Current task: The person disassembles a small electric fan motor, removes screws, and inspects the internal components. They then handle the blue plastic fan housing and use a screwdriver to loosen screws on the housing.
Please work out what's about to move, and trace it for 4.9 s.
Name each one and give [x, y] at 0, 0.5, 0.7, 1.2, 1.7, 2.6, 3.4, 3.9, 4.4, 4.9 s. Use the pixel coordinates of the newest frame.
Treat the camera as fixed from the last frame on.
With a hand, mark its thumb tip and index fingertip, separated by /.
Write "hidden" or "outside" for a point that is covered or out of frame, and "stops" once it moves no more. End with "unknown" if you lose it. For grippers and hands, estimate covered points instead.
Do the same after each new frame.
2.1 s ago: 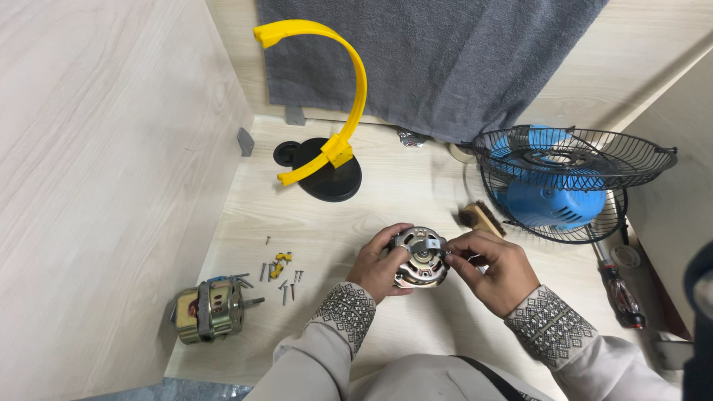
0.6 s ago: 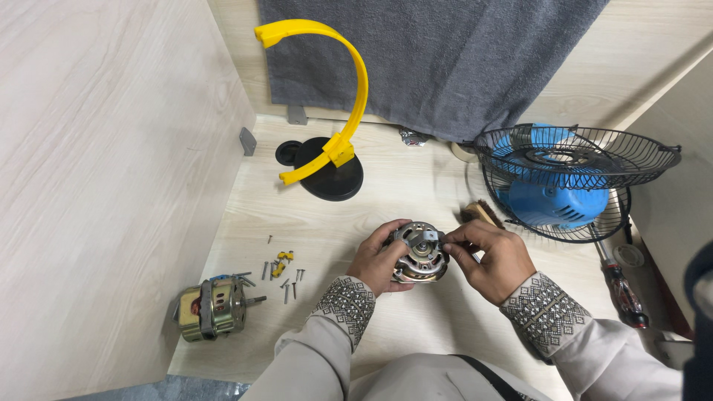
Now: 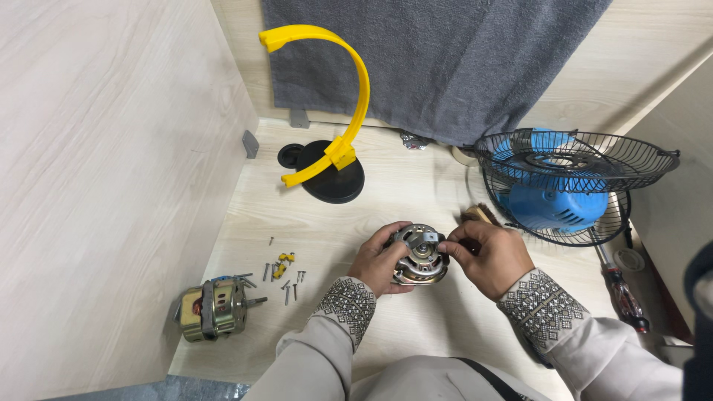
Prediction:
round metal fan motor with bracket: [421, 255] [421, 256] [420, 255] [420, 255] [419, 255] [417, 255] [418, 255] [418, 254] [406, 246] [392, 255]
black-handled screwdriver: [526, 340] [526, 340] [526, 340] [526, 340] hidden hidden hidden [508, 305] [531, 267] [506, 284]
left hand: [407, 252]/[411, 226] [409, 254]/[414, 227] [408, 252]/[412, 226] [408, 253]/[413, 226] [409, 249]/[409, 226] [406, 247]/[407, 226] [409, 250]/[405, 226] [409, 250]/[406, 226] [402, 249]/[399, 222] [395, 270]/[391, 234]
right hand: [445, 251]/[455, 244] [444, 252]/[448, 245] [442, 255]/[445, 243] [443, 256]/[449, 245] [448, 261]/[445, 241] [445, 261]/[443, 244] [447, 265]/[449, 238] [510, 336]/[520, 301] [552, 293]/[551, 276] [520, 301]/[519, 287]

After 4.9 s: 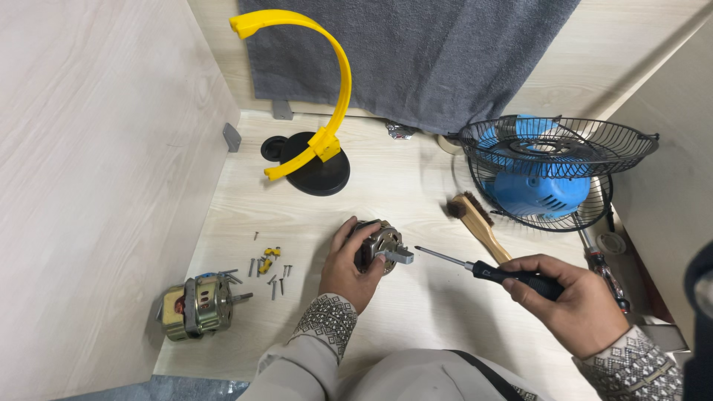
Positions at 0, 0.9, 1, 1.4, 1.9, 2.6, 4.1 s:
black-handled screwdriver: [490, 272] [480, 277] [479, 276] [475, 278] [473, 276] stops
right hand: [505, 288]/[505, 273] [496, 302]/[493, 278] [493, 294]/[493, 280] [488, 297]/[494, 278] [489, 308]/[486, 279] [493, 304]/[477, 271] [495, 284]/[487, 272]

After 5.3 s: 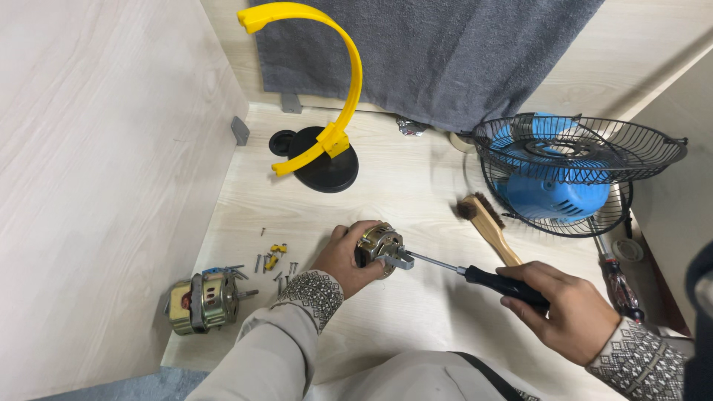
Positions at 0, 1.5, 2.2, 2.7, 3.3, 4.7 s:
right hand: [512, 307]/[509, 278] [513, 265]/[512, 275] [517, 267]/[519, 262] [500, 287]/[518, 249] [503, 298]/[517, 256] [501, 286]/[515, 261]

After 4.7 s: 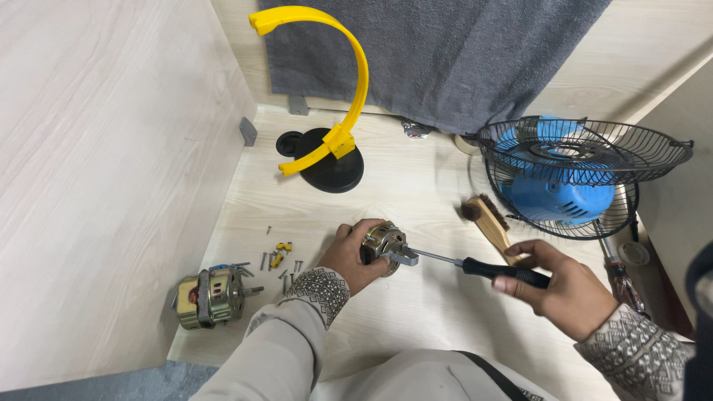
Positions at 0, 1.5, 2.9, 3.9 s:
right hand: [502, 285]/[516, 261] [498, 264]/[495, 278] [503, 272]/[493, 286] [494, 302]/[493, 272]

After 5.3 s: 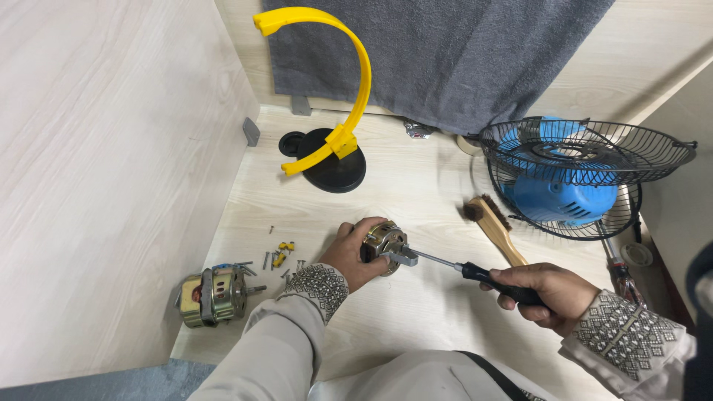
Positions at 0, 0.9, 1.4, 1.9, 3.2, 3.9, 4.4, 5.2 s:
black-handled screwdriver: [476, 272] [476, 272] [474, 273] [474, 272] [470, 275] [502, 285] [478, 275] [488, 278]
left hand: [387, 265]/[385, 221] [387, 267]/[383, 220] [386, 264]/[382, 218] [387, 265]/[385, 220] [384, 264]/[384, 220] [386, 265]/[381, 221] [395, 279]/[372, 219] [409, 267]/[381, 225]
right hand: [493, 275]/[485, 291] [493, 272]/[488, 279] [492, 291]/[492, 279] [494, 296]/[495, 274] [485, 300]/[482, 274] [512, 306]/[516, 291] [466, 287]/[478, 265] [419, 243]/[419, 242]

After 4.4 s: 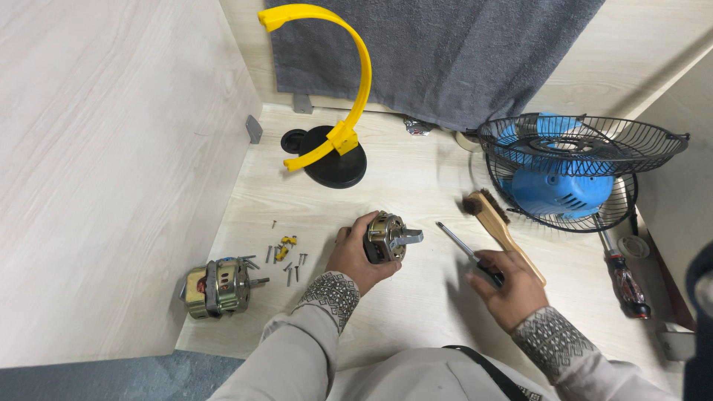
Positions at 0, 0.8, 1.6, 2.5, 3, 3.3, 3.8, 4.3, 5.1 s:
round metal fan motor with bracket: [385, 238] [397, 237] [410, 247] stops
left hand: [398, 270]/[375, 213] [412, 257]/[384, 218] [393, 246]/[391, 227] [397, 249]/[391, 227] [406, 253]/[398, 229] stops
right hand: [468, 277]/[479, 256] [421, 234]/[421, 234] [417, 251]/[428, 232] [424, 259]/[440, 231] [422, 252]/[419, 247] [421, 253]/[419, 252] stops

